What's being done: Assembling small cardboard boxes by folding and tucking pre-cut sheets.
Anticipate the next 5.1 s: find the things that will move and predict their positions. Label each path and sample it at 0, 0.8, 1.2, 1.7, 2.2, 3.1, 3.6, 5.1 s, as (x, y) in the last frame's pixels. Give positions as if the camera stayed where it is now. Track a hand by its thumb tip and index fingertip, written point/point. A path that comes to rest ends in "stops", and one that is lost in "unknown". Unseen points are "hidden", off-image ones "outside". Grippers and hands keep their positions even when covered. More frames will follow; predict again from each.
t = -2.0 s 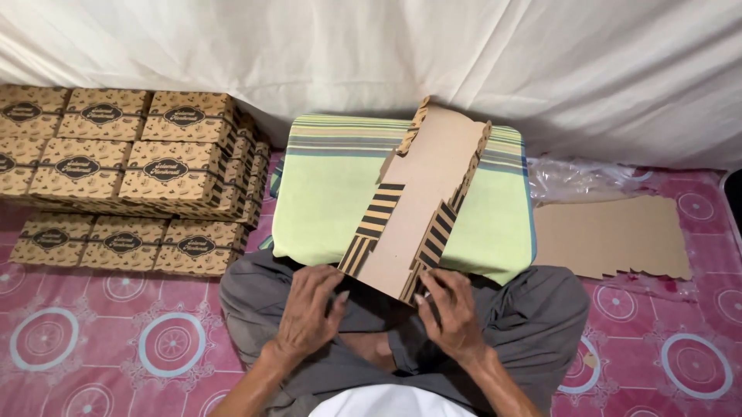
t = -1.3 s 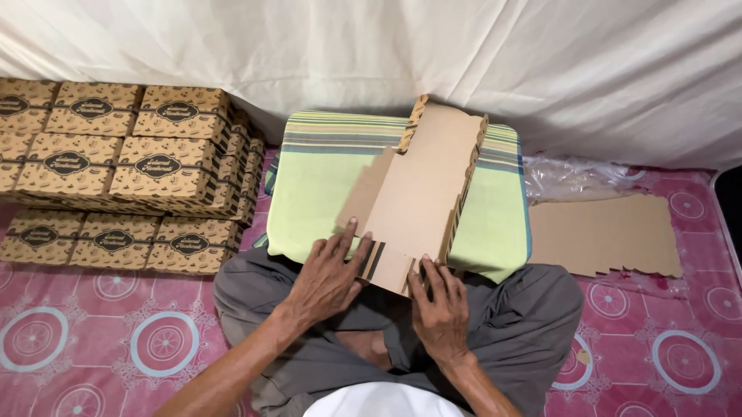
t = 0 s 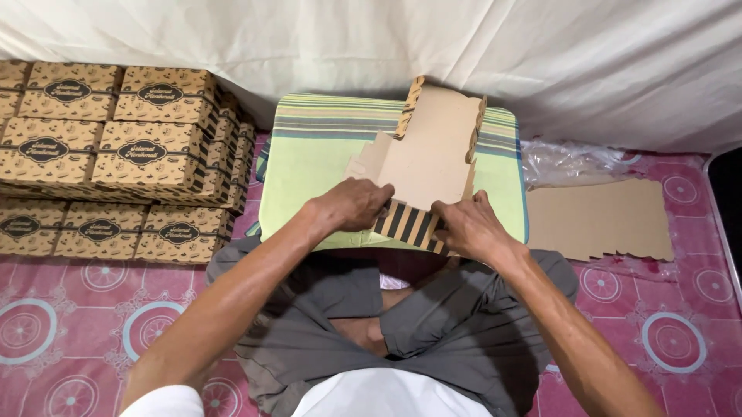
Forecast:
cardboard box blank with striped flaps: (427, 168) (429, 167) (405, 173) (398, 149) (398, 143) (397, 146) (397, 149) (396, 162)
left hand: (381, 212)/(383, 201) (396, 235)/(390, 195) (374, 245)/(372, 223) (374, 221)/(365, 207) (369, 217)/(359, 190) (367, 204)/(350, 197) (346, 195)/(337, 187) (358, 242)/(350, 232)
right hand: (443, 236)/(442, 222) (424, 239)/(434, 213) (424, 255)/(425, 238) (424, 227)/(429, 211) (425, 229)/(425, 198) (422, 223)/(431, 209) (450, 212)/(455, 195) (377, 239)/(385, 230)

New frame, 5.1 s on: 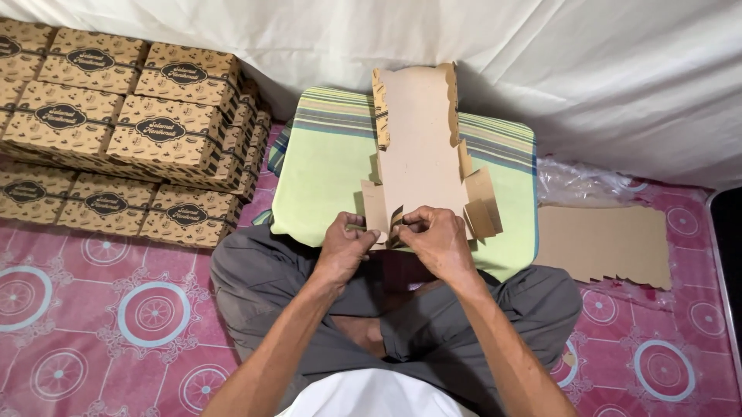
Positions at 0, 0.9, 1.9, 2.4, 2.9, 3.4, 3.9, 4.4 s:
left hand: (375, 234)/(365, 225) (384, 230)/(376, 223) (393, 235)/(378, 224) (390, 235)/(379, 227) (396, 238)/(386, 232) (392, 241)/(383, 235) (400, 238)/(386, 233) (400, 241)/(388, 234)
right hand: (396, 232)/(404, 224) (399, 232)/(402, 226) (399, 234)/(402, 217) (399, 236)/(407, 217) (409, 234)/(416, 216) stops

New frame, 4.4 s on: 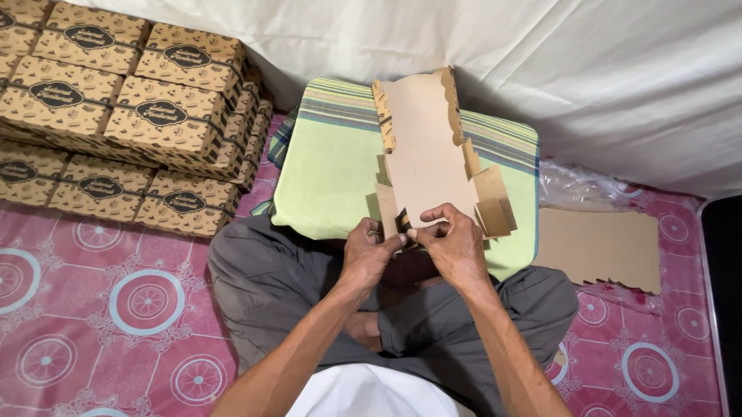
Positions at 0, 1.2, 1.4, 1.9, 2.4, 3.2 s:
left hand: (405, 239)/(392, 231) (404, 236)/(394, 232) (405, 236)/(396, 233) (406, 234)/(398, 240) (418, 239)/(402, 247) (405, 233)/(397, 238)
right hand: (415, 237)/(423, 224) (417, 238)/(418, 225) (416, 235)/(417, 224) (420, 238)/(411, 231) (420, 238)/(414, 230) (414, 243)/(411, 244)

